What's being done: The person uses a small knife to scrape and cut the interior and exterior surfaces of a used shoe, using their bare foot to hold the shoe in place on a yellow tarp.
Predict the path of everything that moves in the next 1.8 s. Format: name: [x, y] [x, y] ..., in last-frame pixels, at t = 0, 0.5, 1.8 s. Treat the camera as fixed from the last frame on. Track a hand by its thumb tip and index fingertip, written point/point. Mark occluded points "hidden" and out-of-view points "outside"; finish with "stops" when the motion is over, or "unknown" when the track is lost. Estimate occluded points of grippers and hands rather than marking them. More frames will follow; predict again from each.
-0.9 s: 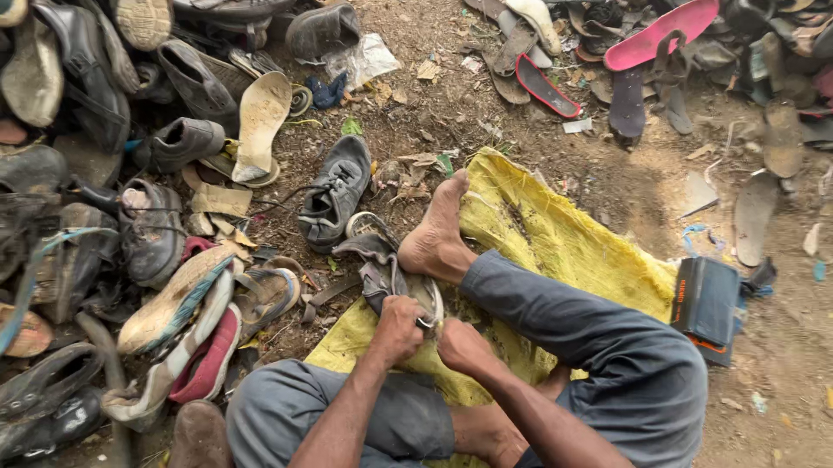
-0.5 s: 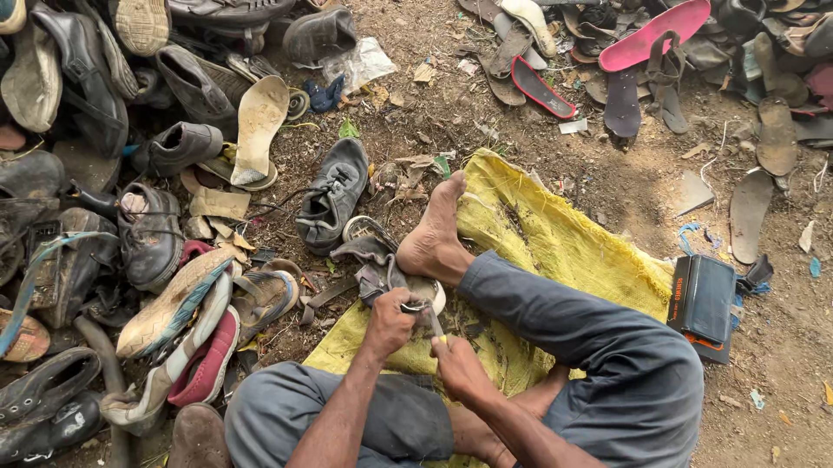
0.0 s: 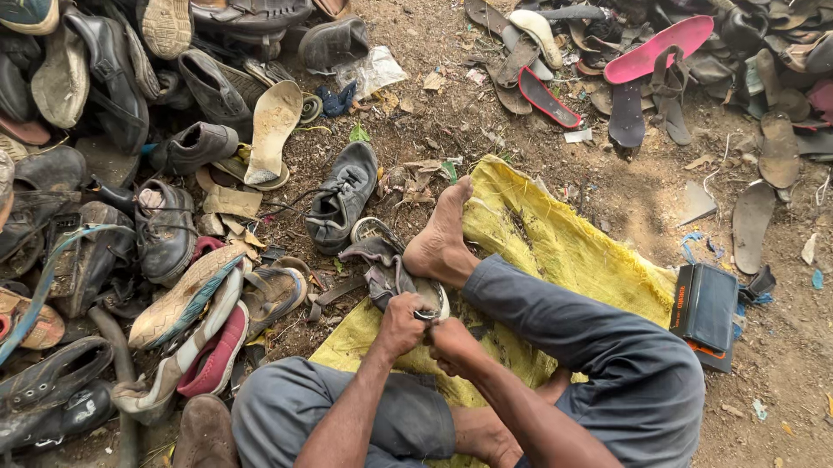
worn grey shoe (fabric upper): [389, 277] [390, 271] [369, 310]
left hand: [436, 316]/[432, 312] [431, 299]/[428, 294] [409, 291]/[393, 249]
right hand: [432, 328]/[428, 344] [410, 337]/[407, 351] [447, 385]/[460, 379]

